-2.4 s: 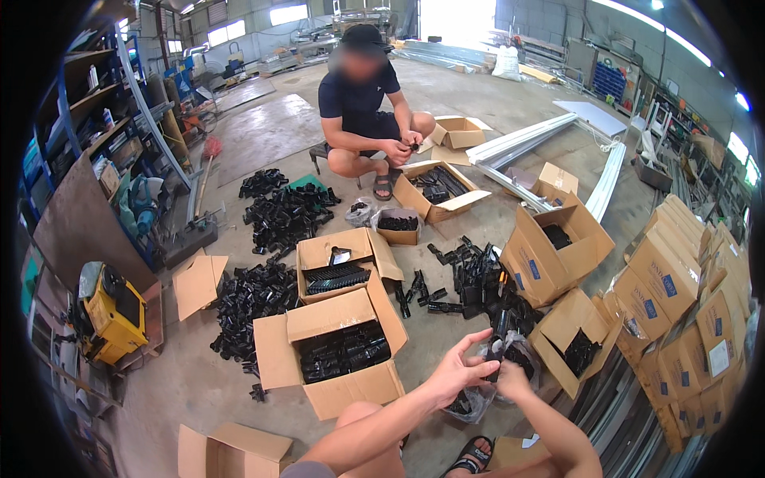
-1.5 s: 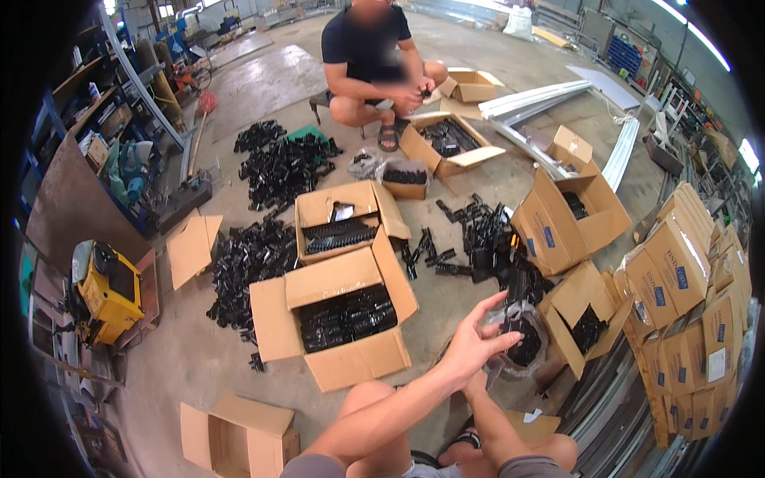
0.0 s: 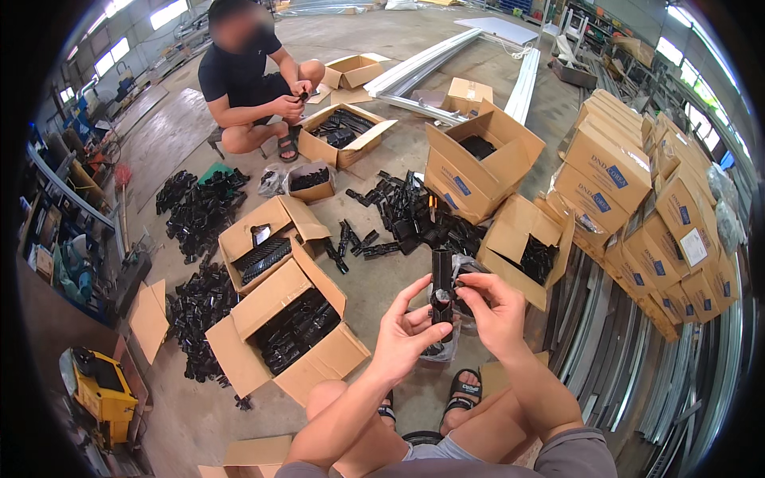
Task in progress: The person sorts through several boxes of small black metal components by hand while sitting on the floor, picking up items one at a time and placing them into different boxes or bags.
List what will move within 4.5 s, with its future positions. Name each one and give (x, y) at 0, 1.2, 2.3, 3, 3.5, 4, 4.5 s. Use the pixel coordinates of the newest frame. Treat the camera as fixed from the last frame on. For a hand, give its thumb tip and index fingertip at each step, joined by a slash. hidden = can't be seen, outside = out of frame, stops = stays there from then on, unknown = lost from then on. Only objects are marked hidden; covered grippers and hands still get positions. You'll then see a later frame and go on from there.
right hand: (463, 290)/(463, 278) (466, 292)/(467, 283) (468, 294)/(469, 283) (469, 293)/(470, 283) (469, 293)/(468, 283) (468, 292)/(472, 286) (470, 290)/(472, 291)

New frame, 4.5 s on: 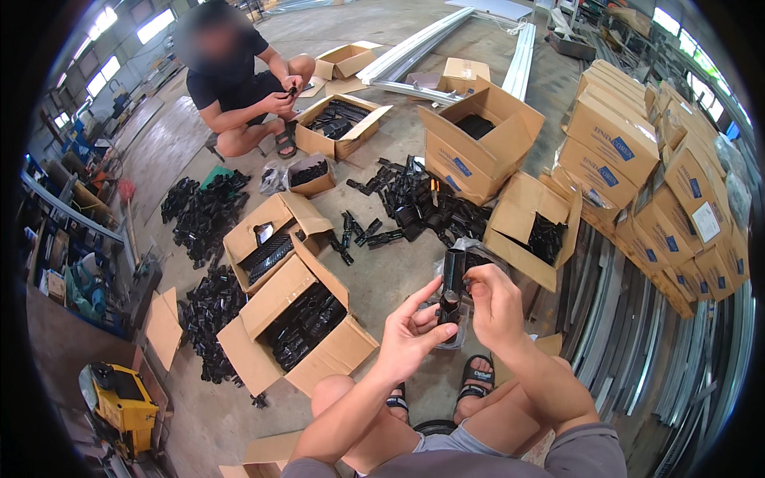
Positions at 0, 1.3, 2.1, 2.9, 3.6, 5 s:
black metal pipe joint: (452, 289) (435, 284) (300, 336) (280, 305) (293, 296) hidden
left hand: (453, 329)/(437, 277) (438, 323)/(424, 271) (294, 352)/(289, 338) (268, 312)/(274, 297) (285, 304)/(286, 293) (291, 337)/(281, 326)
right hand: (470, 279)/(472, 279) (497, 258)/(482, 288) (500, 292)/(498, 302) (503, 290)/(502, 296) (498, 293)/(496, 295) (494, 293)/(492, 296)

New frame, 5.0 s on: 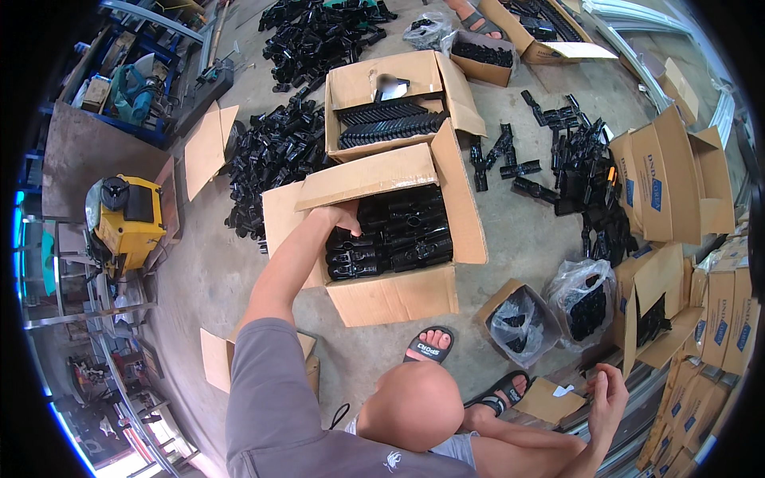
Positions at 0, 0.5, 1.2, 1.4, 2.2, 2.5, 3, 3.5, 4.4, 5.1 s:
left hand: (356, 232)/(351, 209) (351, 226)/(342, 208) (409, 194)/(408, 166) (408, 183)/(414, 163) (377, 164)/(368, 151) (377, 163)/(382, 165) (357, 194)/(358, 191) (346, 170)/(321, 126) (368, 172)/(350, 113) (365, 205)/(351, 147)
right hand: (603, 373)/(598, 368) (601, 372)/(596, 369) (599, 372)/(594, 369) (600, 370)/(595, 368) (598, 372)/(594, 368) (598, 372)/(594, 368) (599, 370)/(595, 366) (593, 370)/(589, 364) (585, 367)/(583, 360) (532, 335)/(545, 312)

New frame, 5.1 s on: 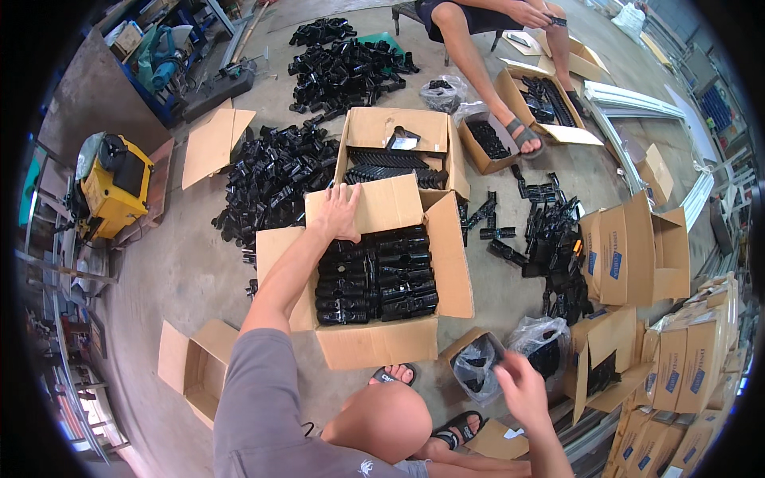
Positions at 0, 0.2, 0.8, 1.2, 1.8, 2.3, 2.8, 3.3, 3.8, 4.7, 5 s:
open cardboard box of black pipe joints: (373, 272) (372, 274) (377, 294) (381, 286) (384, 261) stops
left hand: (356, 240)/(357, 185) (356, 239)/(358, 183) (369, 239)/(375, 224) (369, 219)/(371, 207) (360, 204)/(357, 178) (335, 340)/(337, 334) (463, 457)/(465, 454) (482, 414)/(497, 390) (491, 261)/(501, 241) (515, 277)/(507, 270) (526, 272)/(519, 267)
right hand: (497, 373)/(508, 355) (464, 292)/(480, 282) (455, 326)/(461, 327) (454, 316)/(460, 322) (467, 300)/(474, 303) (575, 384)/(572, 389) (553, 394)/(550, 398) (529, 392)/(528, 388) (528, 392)/(524, 385) (530, 395)/(528, 386) (533, 400)/(533, 389)

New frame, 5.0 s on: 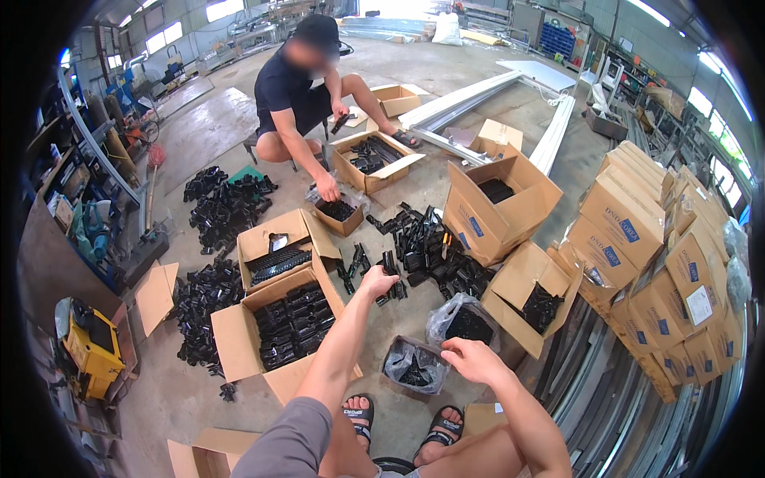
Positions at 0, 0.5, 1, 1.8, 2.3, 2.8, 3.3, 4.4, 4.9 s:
black metal pipe joint: (392, 276) (448, 317) (414, 327) (444, 337) (439, 350) (439, 354) (403, 324) (412, 329) (419, 358)
left hand: (398, 280)/(393, 280) (447, 339)/(453, 321) (420, 330)/(419, 320) (437, 362)/(437, 338) (439, 375)/(434, 346) (433, 386)/(436, 351) (402, 355)/(398, 315) (399, 353)/(402, 308) (393, 371)/(415, 336)
right hand: (445, 354)/(445, 348) (449, 314)/(444, 311) (443, 319)/(437, 318) (453, 341)/(451, 326) (443, 347)/(442, 337) (445, 347)/(443, 340) (449, 345)/(453, 347) (468, 341)/(472, 338) (461, 333)/(459, 327)

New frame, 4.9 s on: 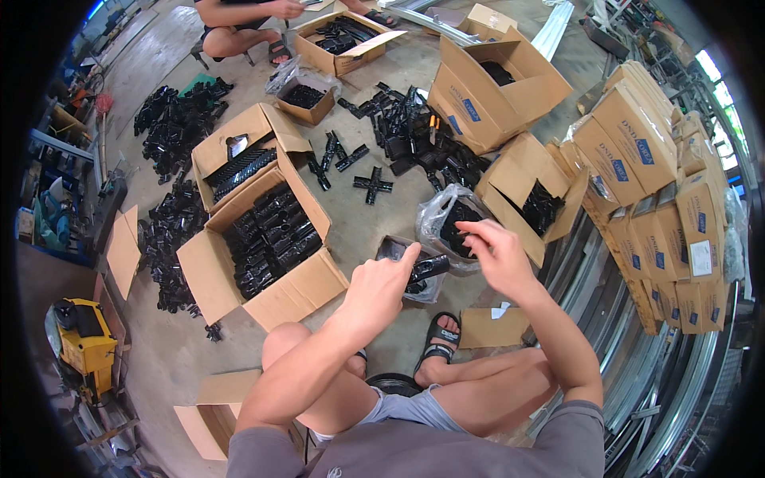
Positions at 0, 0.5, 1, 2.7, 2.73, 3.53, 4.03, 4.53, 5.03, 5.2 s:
black metal pipe joint: (421, 270) (434, 286) (430, 278) (391, 211) (380, 210) (385, 192) (393, 207) (438, 253) stops
left hand: (391, 288)/(414, 243) (403, 298)/(432, 259) (402, 297)/(430, 256) (391, 239)/(375, 191) (383, 237)/(366, 191) (391, 230)/(369, 188) (402, 245)/(379, 188) (436, 291)/(425, 221) stops
right hand: (470, 238)/(466, 231) (450, 288)/(445, 278) (455, 273)/(454, 254) (429, 233)/(431, 236) (425, 244)/(427, 245) (407, 278)/(407, 274) (459, 207)/(456, 200) (466, 242)/(469, 227) (468, 246)/(472, 234) (466, 247)/(469, 234)

